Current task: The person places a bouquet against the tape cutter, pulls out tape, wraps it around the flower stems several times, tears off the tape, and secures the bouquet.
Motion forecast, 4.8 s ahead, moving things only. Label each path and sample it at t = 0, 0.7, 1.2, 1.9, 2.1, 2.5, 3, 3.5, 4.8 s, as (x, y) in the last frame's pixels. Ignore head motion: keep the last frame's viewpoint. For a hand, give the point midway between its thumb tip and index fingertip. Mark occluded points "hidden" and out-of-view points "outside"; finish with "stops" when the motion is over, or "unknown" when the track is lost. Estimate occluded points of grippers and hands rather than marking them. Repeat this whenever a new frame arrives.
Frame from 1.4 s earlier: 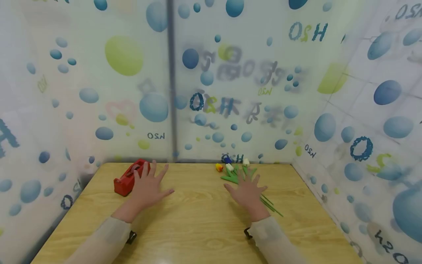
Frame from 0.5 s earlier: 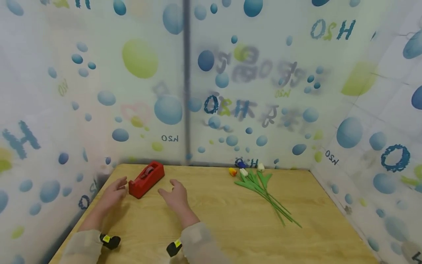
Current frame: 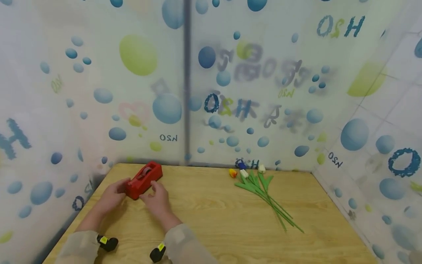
red tape dispenser: (144, 180) (147, 181) (150, 183) (164, 184) (170, 183) (183, 183) (197, 183) (209, 184) (219, 180)
left hand: (123, 187) (132, 189) (135, 192) (151, 193) (157, 193) (171, 192) (185, 192) (197, 192) (209, 189)
right hand: (141, 187) (141, 191) (145, 194) (159, 196) (164, 195) (179, 195) (193, 194) (206, 194) (216, 190)

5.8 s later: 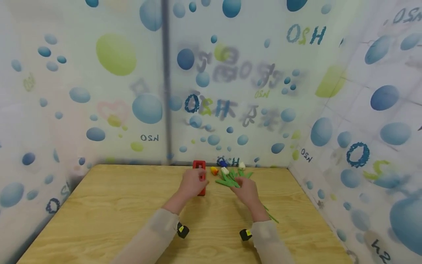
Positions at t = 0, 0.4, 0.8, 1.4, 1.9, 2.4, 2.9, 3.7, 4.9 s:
bouquet of tulips: (233, 180) (233, 180) (243, 186) (241, 187) (237, 188) (237, 189) (231, 188) (199, 197) (162, 203)
left hand: (205, 177) (234, 190) (241, 190) (247, 202) (246, 204) (247, 207) (249, 201) (221, 205) (182, 208)
right hand: (230, 183) (249, 201) (251, 206) (258, 216) (259, 216) (260, 218) (258, 213) (231, 212) (198, 211)

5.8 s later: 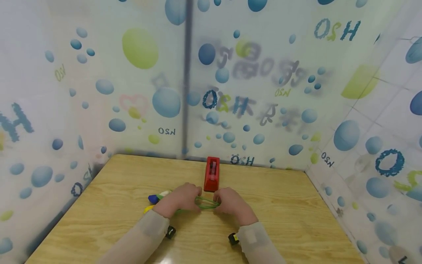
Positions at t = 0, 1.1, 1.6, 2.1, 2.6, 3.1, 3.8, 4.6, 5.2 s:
bouquet of tulips: (178, 202) (190, 204) stops
left hand: (196, 205) (203, 173) stops
right hand: (211, 209) (215, 175) (210, 177) (209, 177) (212, 174) (210, 176) (209, 179) (208, 185) (208, 188)

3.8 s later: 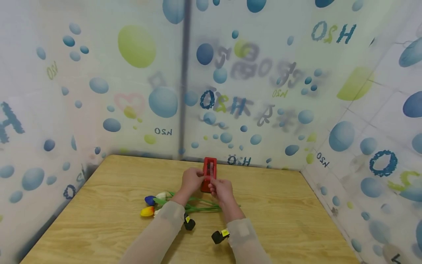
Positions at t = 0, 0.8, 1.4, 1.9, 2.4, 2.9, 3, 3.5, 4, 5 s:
right hand: (207, 180) (206, 186) (206, 189) (207, 192) (208, 192) (209, 194) (208, 195) (207, 201) (208, 205) (205, 213)

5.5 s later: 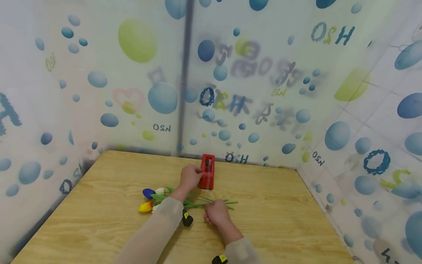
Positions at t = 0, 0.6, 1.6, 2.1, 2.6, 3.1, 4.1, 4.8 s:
bouquet of tulips: (185, 202) (185, 202) (174, 198) (172, 198) (172, 197) (175, 191) (180, 178) (185, 172)
left hand: (200, 172) (199, 172) (195, 204) (190, 203) (191, 203) (195, 201) (204, 199) (202, 179)
right hand: (202, 209) (204, 206) (206, 201) (205, 204) (208, 206) (208, 208) (210, 197) (210, 191)

